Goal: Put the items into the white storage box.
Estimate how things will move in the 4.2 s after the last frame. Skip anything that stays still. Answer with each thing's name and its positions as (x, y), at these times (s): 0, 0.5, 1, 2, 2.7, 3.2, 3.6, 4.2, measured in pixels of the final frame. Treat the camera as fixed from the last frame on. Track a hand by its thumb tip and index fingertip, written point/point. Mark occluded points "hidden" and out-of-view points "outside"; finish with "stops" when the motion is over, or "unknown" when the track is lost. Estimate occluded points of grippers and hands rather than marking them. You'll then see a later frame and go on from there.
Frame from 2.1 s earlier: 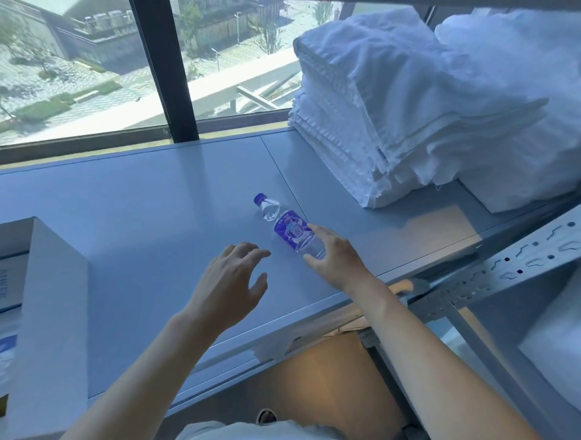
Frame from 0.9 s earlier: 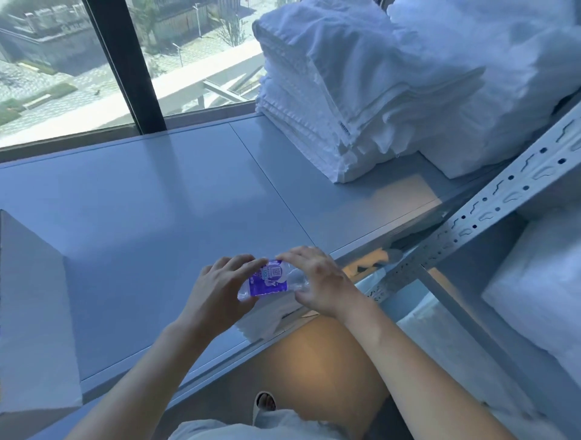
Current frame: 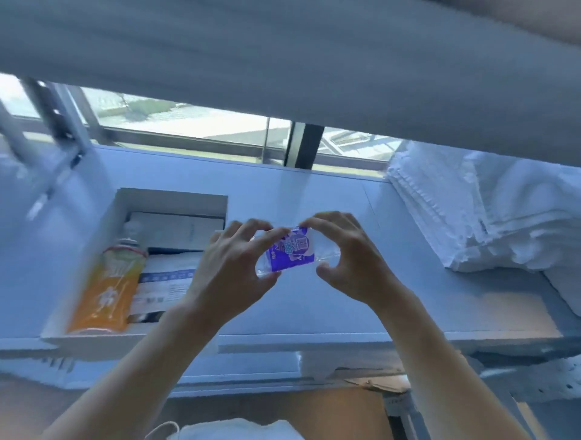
clear water bottle with purple label: (291, 250) (169, 247) (159, 260) (149, 254) (182, 255) (258, 241) (268, 234) (254, 238)
white cardboard storage box: (145, 268) (145, 268) (145, 268) (145, 268) (195, 270) (255, 247) (279, 246) (285, 251)
left hand: (276, 271)/(283, 228) (165, 275)/(140, 231) (156, 276)/(149, 255) (158, 275)/(161, 263) (243, 301)/(241, 273) (274, 294)/(283, 278) (260, 284)/(271, 272) (210, 265)/(226, 265)
right hand: (322, 261)/(306, 224) (180, 246)/(155, 220) (161, 257)/(137, 250) (243, 228)/(212, 235) (265, 246)/(253, 254) (323, 266)/(312, 264) (326, 273)/(314, 268) (285, 282)/(277, 277)

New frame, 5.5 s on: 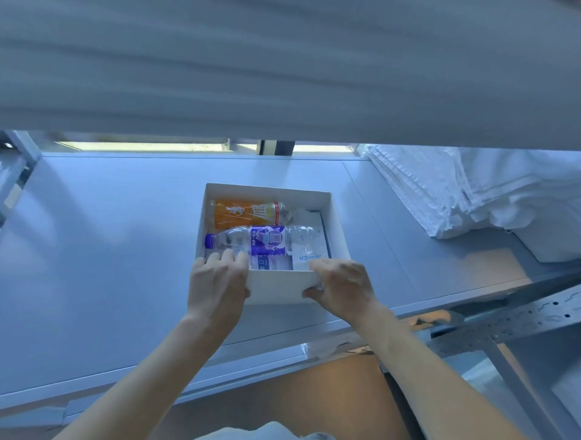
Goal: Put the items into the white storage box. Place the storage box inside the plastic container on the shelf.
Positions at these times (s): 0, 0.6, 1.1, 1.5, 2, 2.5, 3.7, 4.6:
clear water bottle with purple label: (267, 240) (272, 241) (271, 240) (271, 240) (270, 241) (265, 249) outside hidden
white cardboard storage box: (271, 243) (279, 244) (282, 244) (278, 243) (274, 247) (273, 258) outside hidden
left hand: (241, 298)/(234, 278) (255, 291)/(242, 281) (250, 273)/(240, 270) (250, 272)/(241, 272) (244, 298)/(235, 286) (223, 313)/(225, 300) outside unknown
right hand: (309, 296)/(324, 281) (308, 279)/(320, 278) (316, 271)/(323, 273) (324, 264)/(318, 267) (314, 295)/(328, 283) (320, 302)/(330, 291) outside unknown

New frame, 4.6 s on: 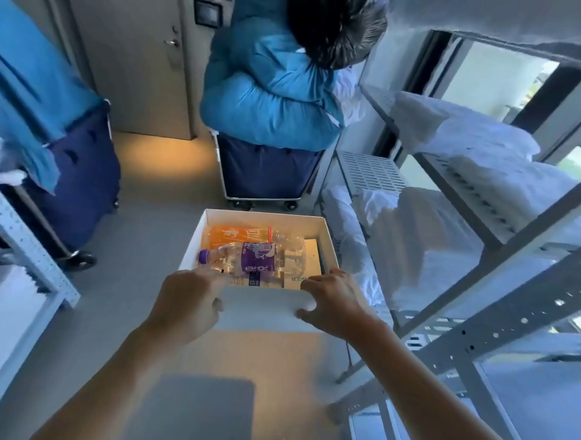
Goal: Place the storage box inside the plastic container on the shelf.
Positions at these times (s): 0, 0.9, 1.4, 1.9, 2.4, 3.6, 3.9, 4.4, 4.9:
clear water bottle with purple label: (258, 258) (139, 188) (82, 172) outside outside outside outside outside outside
white cardboard storage box: (261, 269) (148, 201) (92, 188) outside outside outside outside outside outside
left hand: (205, 313)/(219, 299) (123, 249)/(121, 228) (74, 229)/(64, 208) outside outside outside outside outside outside
right hand: (294, 312)/(307, 297) (200, 217)/(199, 203) (156, 201)/(154, 186) (46, 188)/(42, 177) outside outside outside outside outside

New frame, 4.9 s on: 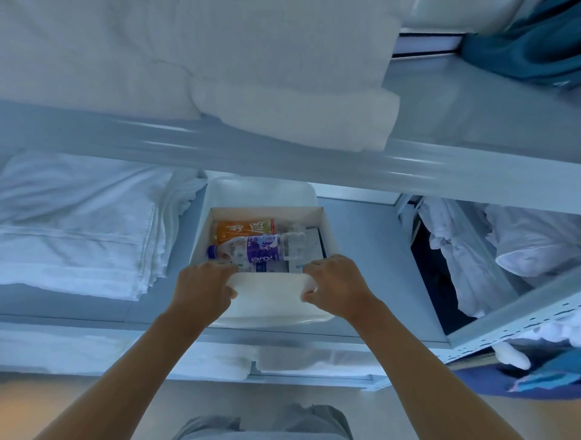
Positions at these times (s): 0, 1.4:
clear water bottle with purple label: (262, 249) (256, 284)
white cardboard storage box: (265, 260) (260, 274)
left hand: (237, 296)/(238, 272) (246, 304)/(242, 300)
right hand: (305, 294)/(309, 281) (280, 304)/(289, 306)

